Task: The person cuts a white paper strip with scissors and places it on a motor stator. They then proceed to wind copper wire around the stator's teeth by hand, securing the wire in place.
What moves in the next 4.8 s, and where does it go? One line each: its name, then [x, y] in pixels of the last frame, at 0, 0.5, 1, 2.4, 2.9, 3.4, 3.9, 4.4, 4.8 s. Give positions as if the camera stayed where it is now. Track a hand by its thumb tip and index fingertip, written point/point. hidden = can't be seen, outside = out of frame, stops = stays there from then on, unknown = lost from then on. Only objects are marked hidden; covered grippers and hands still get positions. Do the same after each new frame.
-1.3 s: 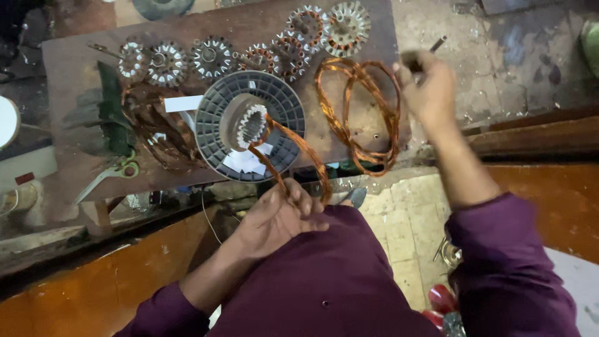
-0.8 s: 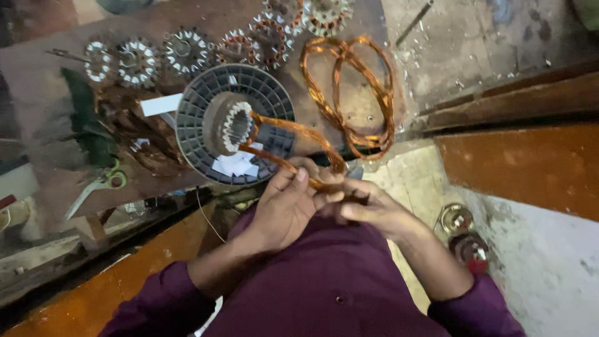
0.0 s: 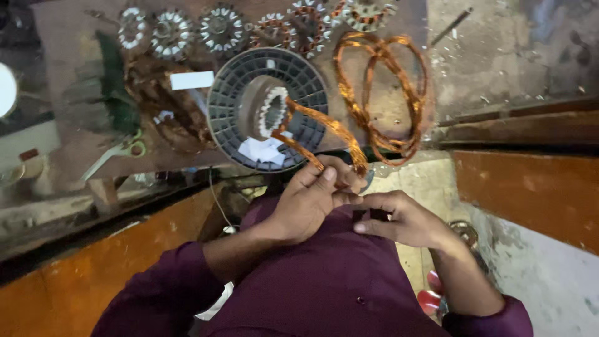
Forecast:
copper wire coil: [325, 146] [309, 148] [313, 152] [301, 111] [305, 108] [299, 109] [297, 120] [305, 118] [299, 124]
left hand: [329, 172]/[344, 169] [266, 221]/[279, 219] [319, 231]/[312, 180] [295, 89]/[299, 106] [296, 88]/[300, 109] [293, 79]/[296, 112] [292, 86]/[289, 114] [231, 100]/[247, 103] [255, 113]/[271, 113]
right hand: [363, 228]/[355, 208] [320, 248]/[307, 230] [346, 149]/[329, 126] [293, 165]/[320, 121] [279, 161]/[295, 131] [277, 168]/[288, 130] [271, 154]/[307, 100] [281, 153]/[312, 115] [282, 160]/[302, 119]

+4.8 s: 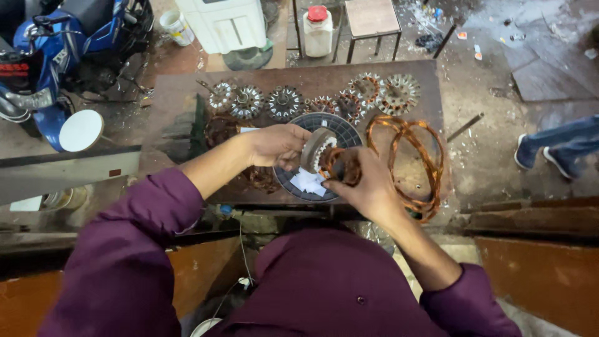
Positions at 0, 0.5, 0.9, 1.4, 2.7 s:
copper wire coil: [341, 165] [330, 157] [328, 156] [330, 143] [332, 148]
left hand: [311, 151]/[322, 153] [315, 150]/[323, 152] [314, 144]/[322, 145] [292, 137]/[299, 142] [301, 150]/[308, 141]
right hand: [327, 185]/[346, 157] [325, 183]/[338, 149] [342, 158]/[341, 140] [337, 147]/[335, 129] [338, 145]/[338, 132]

